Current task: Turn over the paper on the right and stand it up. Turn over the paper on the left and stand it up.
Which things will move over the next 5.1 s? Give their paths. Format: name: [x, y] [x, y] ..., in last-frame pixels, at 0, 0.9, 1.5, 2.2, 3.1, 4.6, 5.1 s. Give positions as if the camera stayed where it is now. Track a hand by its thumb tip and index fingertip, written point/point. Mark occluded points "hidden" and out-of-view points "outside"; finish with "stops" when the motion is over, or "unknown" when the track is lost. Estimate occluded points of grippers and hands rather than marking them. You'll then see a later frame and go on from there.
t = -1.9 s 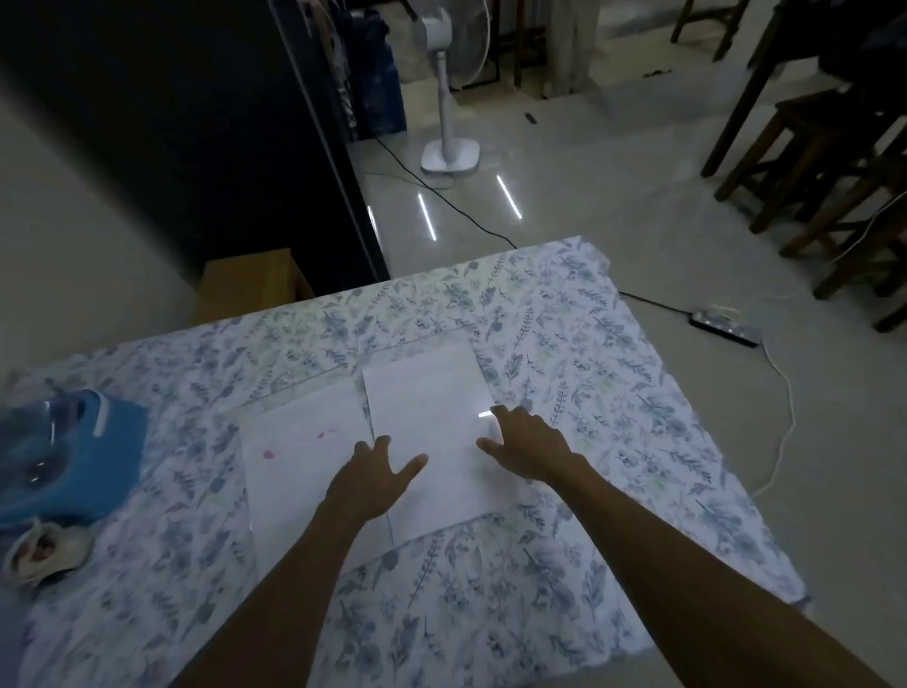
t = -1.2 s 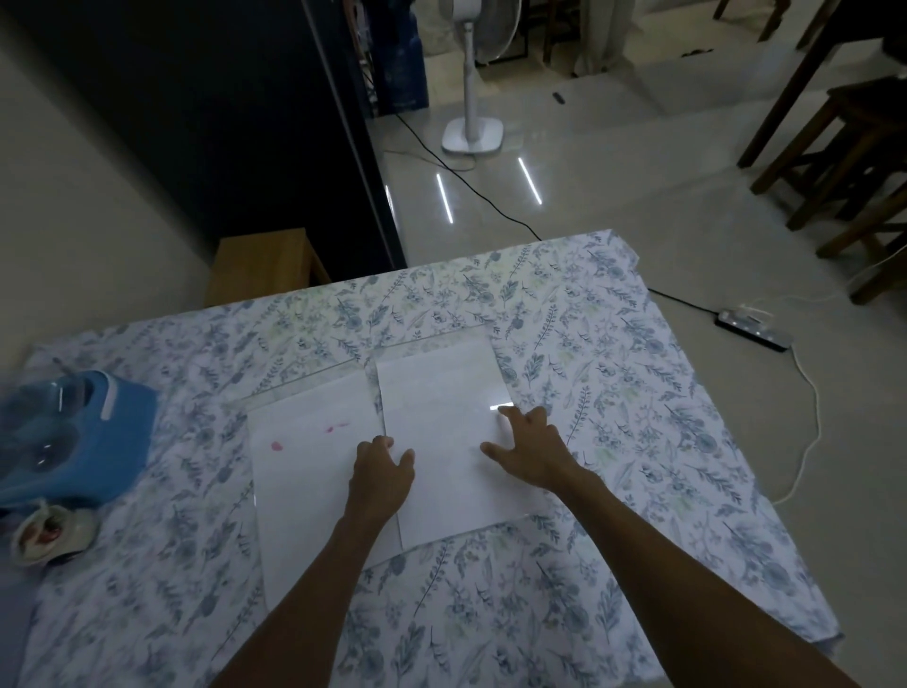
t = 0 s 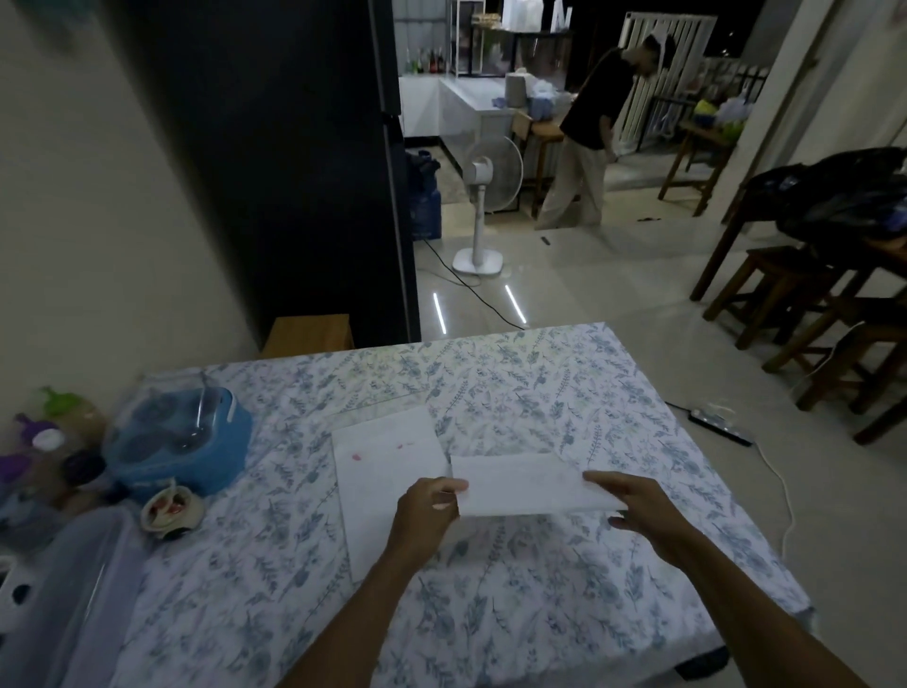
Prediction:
Thai food menu stand: [527, 482] [511, 384] stops
Chinese food menu stand: [385, 482] [385, 482] [385, 482] [385, 482] [378, 475] [345, 412] [348, 409]
left hand: [463, 506]/[465, 488] [460, 394]/[453, 395] [468, 403]/[453, 410] [420, 475]/[405, 474] [300, 534]/[311, 519] [277, 376]/[270, 373] [284, 378]/[280, 375]
right hand: [603, 489]/[586, 478] [549, 436]/[555, 436] [546, 452]/[553, 456] [500, 496]/[533, 484] [455, 494]/[446, 496] [391, 366]/[400, 364] [389, 374]/[398, 373]

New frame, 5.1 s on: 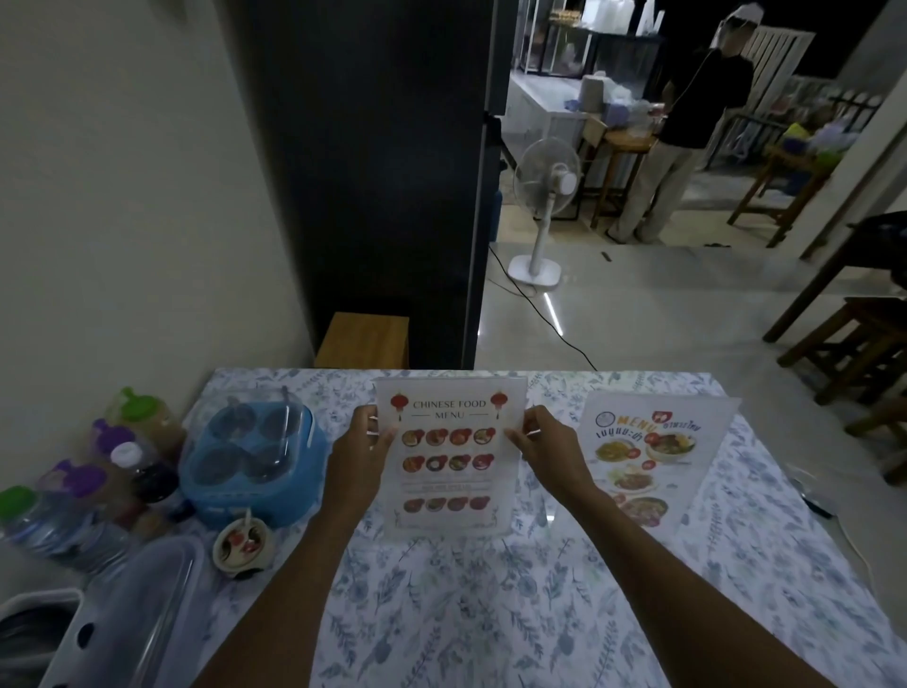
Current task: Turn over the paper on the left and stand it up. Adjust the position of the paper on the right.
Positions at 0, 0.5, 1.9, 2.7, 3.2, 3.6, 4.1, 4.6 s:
Thai food menu stand: [649, 462] [649, 462] [649, 462] [664, 441] [793, 401] [730, 359] [696, 335] [692, 333]
left hand: [394, 422]/[386, 415] [400, 437]/[391, 433] [576, 528]/[532, 499] [619, 498]/[597, 494] [738, 456]/[704, 451] [699, 409]/[675, 413] [674, 385]/[651, 385] [673, 385]/[652, 388]
right hand: [509, 430]/[517, 429] [510, 440]/[520, 440] [690, 559]/[709, 547] [701, 512]/[694, 511] [829, 477]/[820, 472] [764, 412]/[755, 413] [734, 390]/[735, 396] [728, 392]/[733, 398]

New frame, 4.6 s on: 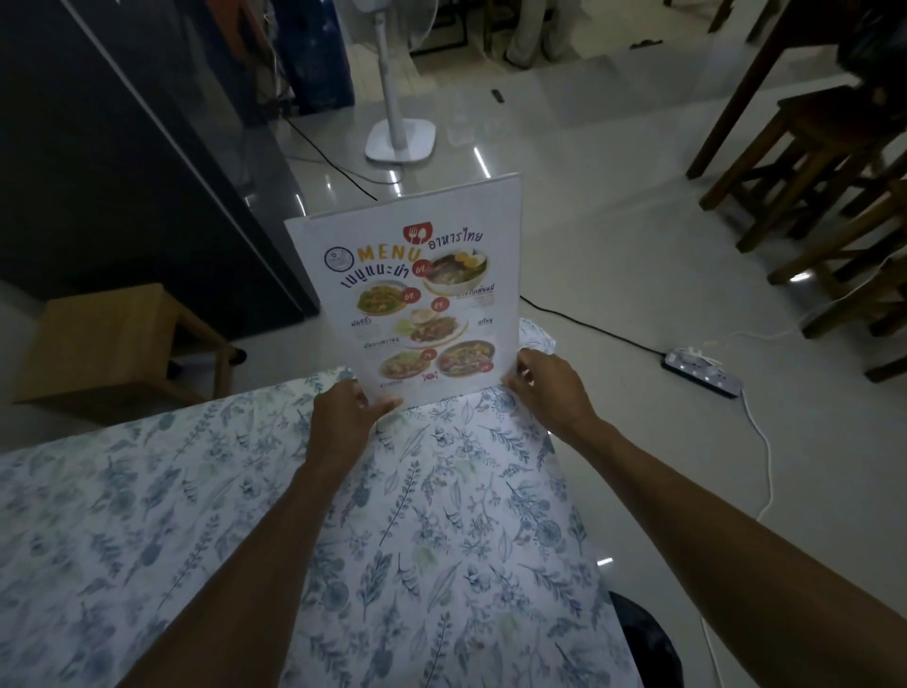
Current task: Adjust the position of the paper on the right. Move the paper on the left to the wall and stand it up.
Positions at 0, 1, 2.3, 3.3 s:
Thai food menu stand: [418, 298] [424, 323] stops
left hand: [402, 397]/[380, 400] [246, 600]/[217, 561] outside outside
right hand: [507, 376]/[518, 383] [373, 563]/[405, 520] outside outside

